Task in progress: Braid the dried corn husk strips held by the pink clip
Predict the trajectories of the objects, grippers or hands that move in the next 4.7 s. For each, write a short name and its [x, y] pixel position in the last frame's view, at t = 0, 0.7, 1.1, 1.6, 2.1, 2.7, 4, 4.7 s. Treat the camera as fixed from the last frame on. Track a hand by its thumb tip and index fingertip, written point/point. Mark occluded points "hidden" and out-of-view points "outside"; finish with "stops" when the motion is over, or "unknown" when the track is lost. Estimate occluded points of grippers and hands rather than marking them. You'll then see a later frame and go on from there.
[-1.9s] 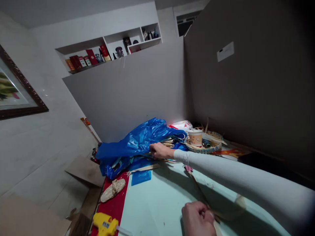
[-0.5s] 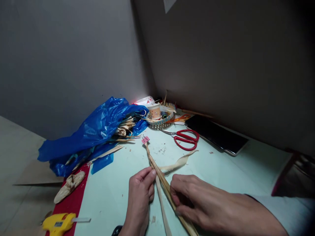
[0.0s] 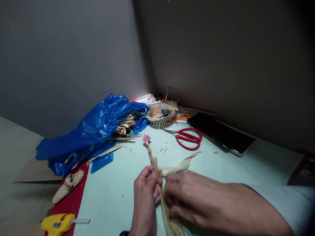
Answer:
long tan corn husk strip: [165, 202] [165, 191] [166, 188] [156, 193] [156, 176] [158, 175] [180, 205] [183, 202]
left hand: [160, 169]/[159, 175] [158, 167]/[155, 170] [160, 166]/[158, 169] [160, 170]/[158, 176] [160, 176]/[159, 177] [160, 171]/[162, 180] [164, 184]/[164, 174] [164, 170]/[161, 177]
right hand: [174, 204]/[167, 203] [157, 171]/[158, 179] [158, 169]/[161, 173] [159, 170]/[162, 175] [160, 172]/[164, 175] [161, 171]/[165, 173] [160, 172]/[164, 172] [163, 170]/[167, 178]

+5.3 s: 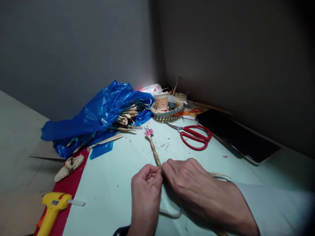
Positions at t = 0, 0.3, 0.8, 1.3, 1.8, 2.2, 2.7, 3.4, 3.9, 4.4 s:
corn husk braid with pink clip: [158, 164] [158, 163] [156, 163] [154, 169] [155, 167] [156, 166] [155, 166] [156, 166] stops
long tan corn husk strip: hidden hidden hidden [184, 207] [229, 196] [248, 214] [245, 214] [241, 215] hidden hidden
left hand: [166, 170]/[161, 177] [168, 171]/[163, 177] [162, 168]/[160, 175] [160, 170]/[156, 168] [159, 170]/[148, 165] [158, 172]/[156, 176] [165, 192]/[169, 181] [160, 169]/[162, 173] [162, 173]/[159, 194] [166, 172]/[167, 193]
right hand: [176, 180]/[171, 183] [172, 180]/[171, 185] [175, 189]/[167, 188] [153, 179]/[157, 187] [160, 172]/[164, 181] [162, 172]/[166, 178] [162, 173]/[162, 184] [161, 173]/[162, 182] [168, 173]/[174, 181] [179, 192]/[174, 198]

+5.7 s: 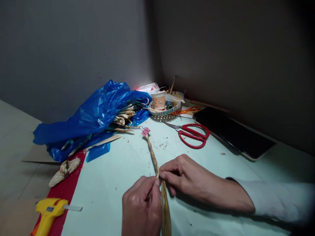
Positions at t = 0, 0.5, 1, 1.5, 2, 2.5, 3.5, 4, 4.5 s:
left hand: [158, 180]/[165, 193] [160, 188]/[162, 180] [150, 176]/[153, 177] [165, 172]/[163, 181] [165, 174]/[161, 189] [164, 176]/[160, 185] [163, 184]/[161, 198] unknown
right hand: [163, 176]/[171, 191] [163, 177]/[177, 191] [159, 176]/[164, 190] [164, 179]/[164, 184] [168, 180]/[176, 191] [173, 205]/[164, 209] [162, 178]/[173, 198] [166, 184]/[179, 198] [163, 179]/[162, 201]

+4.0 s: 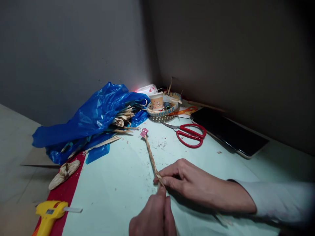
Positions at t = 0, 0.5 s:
right hand: [164, 182]/[177, 196] [161, 178]/[161, 200]

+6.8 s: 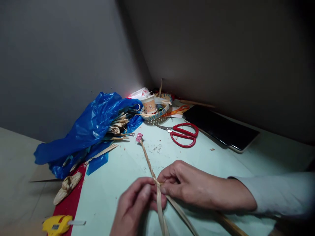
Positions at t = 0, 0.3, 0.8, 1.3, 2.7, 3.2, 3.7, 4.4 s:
left hand: [157, 183]/[158, 186] [164, 185]/[167, 190] [163, 189]/[167, 190] [166, 192]/[168, 185] unknown
right hand: [163, 192]/[164, 206] [165, 190]/[169, 203] [176, 216]/[180, 219] [160, 198]/[171, 194] [163, 193]/[169, 205] [168, 193]/[179, 207] [164, 195]/[164, 206] [166, 194]/[175, 205]

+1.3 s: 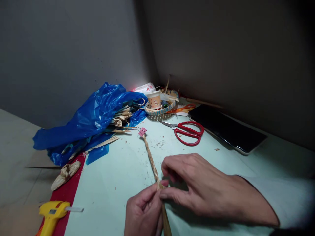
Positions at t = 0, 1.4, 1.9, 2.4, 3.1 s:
right hand: [164, 192]/[174, 189] [166, 188]/[171, 200] [172, 188]/[182, 202] [167, 189]/[166, 200] [169, 189]/[178, 200]

